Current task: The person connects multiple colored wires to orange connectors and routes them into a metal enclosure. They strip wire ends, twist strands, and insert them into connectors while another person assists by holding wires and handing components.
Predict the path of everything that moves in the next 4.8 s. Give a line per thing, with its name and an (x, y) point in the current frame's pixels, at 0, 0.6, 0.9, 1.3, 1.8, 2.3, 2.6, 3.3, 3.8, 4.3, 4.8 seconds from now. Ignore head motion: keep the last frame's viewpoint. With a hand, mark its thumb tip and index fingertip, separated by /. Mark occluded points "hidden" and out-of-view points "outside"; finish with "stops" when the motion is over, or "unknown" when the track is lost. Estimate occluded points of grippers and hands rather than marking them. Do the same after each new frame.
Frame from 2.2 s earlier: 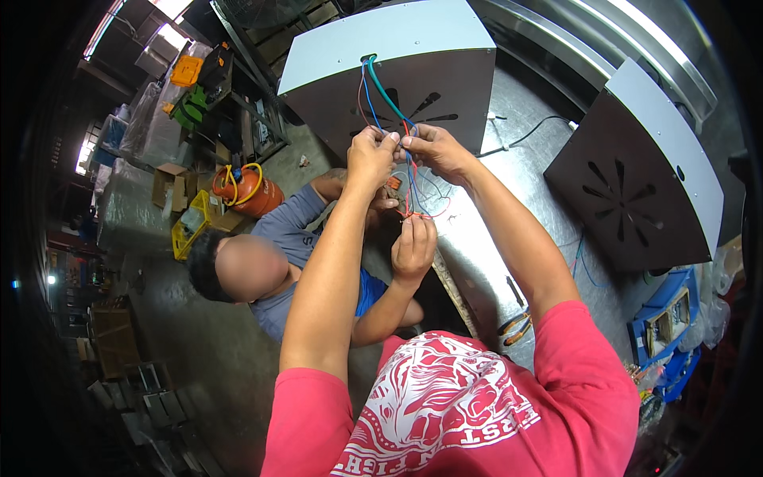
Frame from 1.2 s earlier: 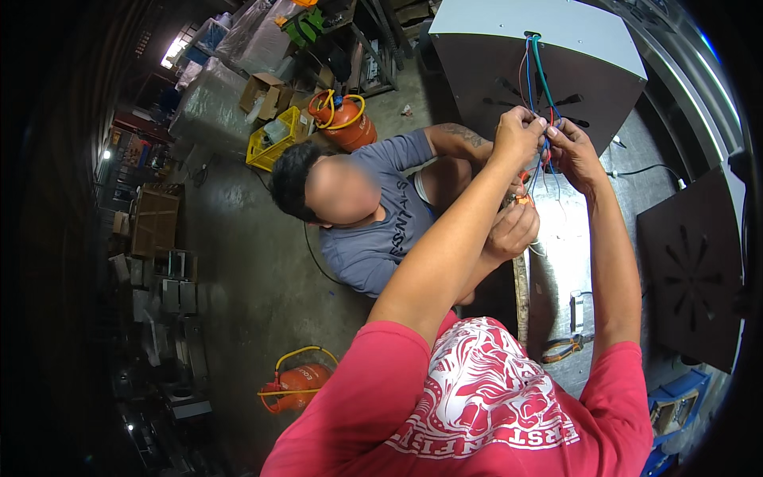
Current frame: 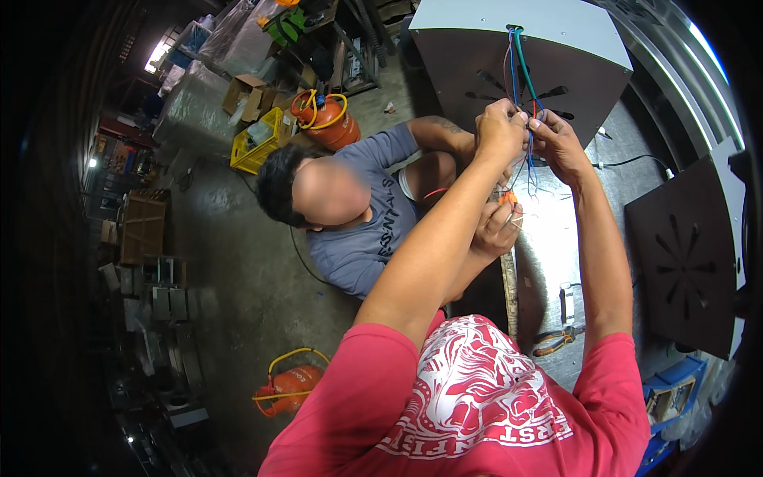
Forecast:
green-sheathed cable with red and blue wires: (535, 101) (527, 103) (530, 102) (529, 102) (528, 102) (525, 101) (518, 102) (527, 104) stops
thin blue and brown wire pair: (510, 81) (498, 82) stops
left hand: (526, 114)/(520, 119) (513, 114)/(509, 117) (517, 115)/(514, 119) (520, 114)/(516, 119) (520, 116)/(517, 120) (513, 119)/(510, 123) (505, 118)/(501, 123) (518, 120)/(514, 123) (519, 119)/(515, 121) (518, 120)/(512, 120) (512, 119)/(508, 121)
right hand: (531, 118)/(533, 126) (524, 120)/(523, 123) (527, 120)/(525, 124) (529, 120)/(527, 125) (528, 121)/(527, 125) (523, 123)/(522, 127) (513, 123)/(515, 126) (528, 123)/(530, 129) (528, 122)/(529, 129) (526, 122)/(527, 129) (523, 122)/(523, 128)

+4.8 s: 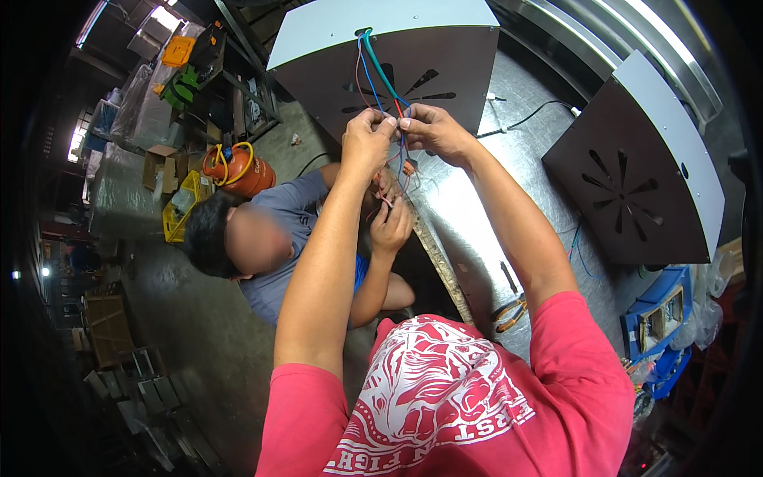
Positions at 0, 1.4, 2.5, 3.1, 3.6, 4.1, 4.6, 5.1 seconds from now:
left hand: (390, 120)/(389, 123) (399, 118)/(399, 120) (400, 118)/(399, 122) (401, 115)/(399, 118) (405, 117)/(399, 120) (403, 119)/(402, 119) stops
right hand: (400, 119)/(403, 125) (412, 117)/(410, 123) (519, 216)/(524, 203) (521, 243)/(526, 244) (529, 201)/(535, 191) (468, 233)/(473, 218) (460, 247)/(472, 223) unknown

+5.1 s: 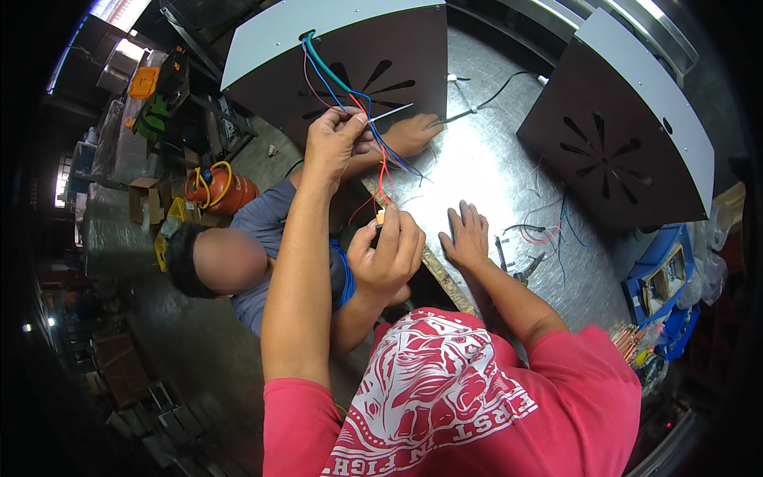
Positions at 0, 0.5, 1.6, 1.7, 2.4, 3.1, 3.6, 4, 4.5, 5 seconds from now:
green-sheathed cable with red and blue wires: (351, 93) (347, 96) (350, 98) (348, 97) (346, 99) (344, 101) (347, 101) (339, 101) (326, 102) (337, 100)
thin blue and brown wire pair: (318, 89) (317, 91) (316, 90) (316, 91) (315, 93) (314, 95) (314, 93) (305, 89) (274, 79) (264, 78)
thin white stick: (391, 112) (387, 113) (384, 110) (383, 110) (380, 112) (377, 115) (383, 115) (381, 111) (362, 113) (385, 113)
left hand: (363, 114)/(363, 114) (356, 117)/(356, 118) (358, 116)/(356, 117) (359, 116)/(357, 117) (356, 117)/(355, 120) (353, 120)/(352, 125) (350, 114)/(353, 121) (344, 117)/(345, 122) (306, 90)/(306, 99) (310, 89)/(320, 93)

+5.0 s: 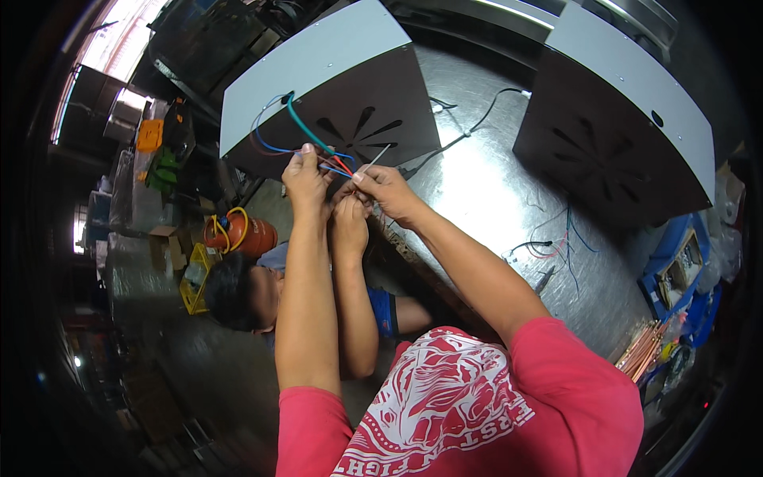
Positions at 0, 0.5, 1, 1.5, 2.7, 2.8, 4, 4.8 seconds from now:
green-sheathed cable with red and blue wires: (330, 151) (342, 150) (345, 145) (341, 146) (325, 147) (325, 147) (338, 150) (332, 157)
thin blue and brown wire pair: (260, 140) (232, 109) (281, 143) (299, 139) (279, 146) (280, 145) (302, 158) (310, 165)
left hand: (304, 144)/(314, 146) (251, 140)/(264, 144) (326, 158)/(330, 167) (349, 145)/(354, 157) (328, 145)/(337, 153) (332, 146)/(341, 154) (349, 180)/(351, 179) (352, 195)/(355, 197)
right hand: (356, 177)/(353, 192) (371, 171)/(362, 183) (372, 167)/(365, 176) (366, 169)/(361, 176) (477, 213)/(476, 219) (486, 201)/(486, 208) (382, 179)/(383, 183) (380, 226)/(381, 226)

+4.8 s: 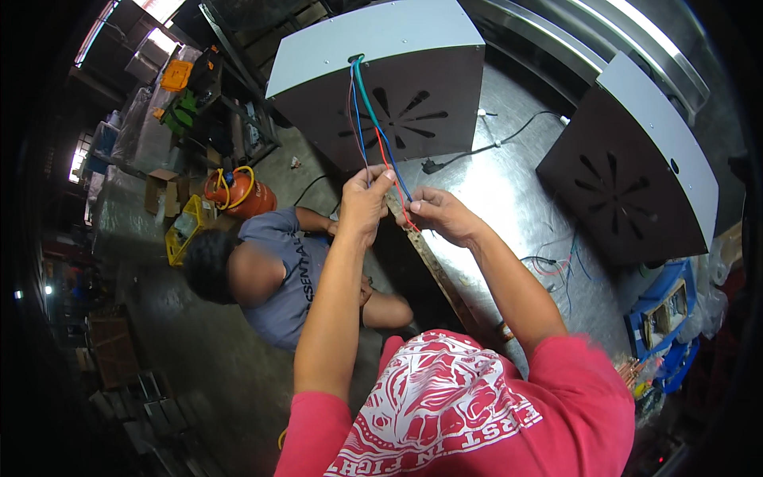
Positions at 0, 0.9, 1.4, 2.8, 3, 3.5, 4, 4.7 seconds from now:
green-sheathed cable with red and blue wires: (378, 128) (371, 131) (357, 134) (391, 123) (394, 122) (394, 121) (388, 135) (351, 96)
thin blue and brown wire pair: (356, 129) (364, 143) (373, 158) (361, 178) (373, 189) (383, 182) (382, 183) (373, 131)
left hand: (391, 169)/(391, 172) (378, 195)/(386, 189) (395, 218)/(395, 219) (382, 218)/(379, 220) (383, 220)/(381, 220) (392, 213)/(390, 215) (392, 219)/(389, 221) (394, 220)/(392, 221)
right hand: (410, 205)/(408, 207) (410, 203)/(405, 204) (380, 204)/(389, 209) (436, 166)/(431, 178) (442, 157)/(444, 168) (450, 141)/(453, 151) (439, 155)/(441, 167) (442, 176)/(433, 161)

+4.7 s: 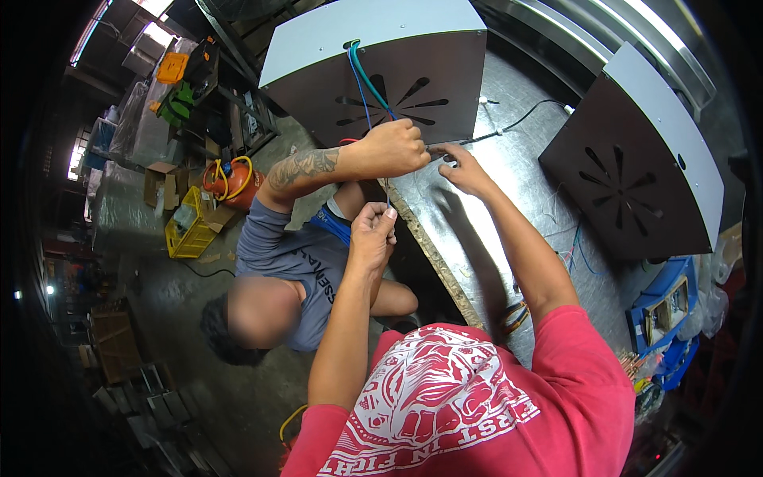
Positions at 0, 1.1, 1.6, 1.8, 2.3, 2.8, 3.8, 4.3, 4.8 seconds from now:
thin blue and brown wire pair: (371, 119) (353, 103) (372, 182) (370, 183) (371, 182) (372, 181) (363, 143) (364, 144) (374, 189)
right hand: (442, 164)/(434, 149) (446, 160)/(441, 159) (457, 214)/(460, 216) (458, 221)/(461, 221) (458, 219)/(461, 220) (430, 147)/(414, 173) (403, 173)/(404, 179) (397, 166)/(398, 168) (399, 164)/(396, 170)

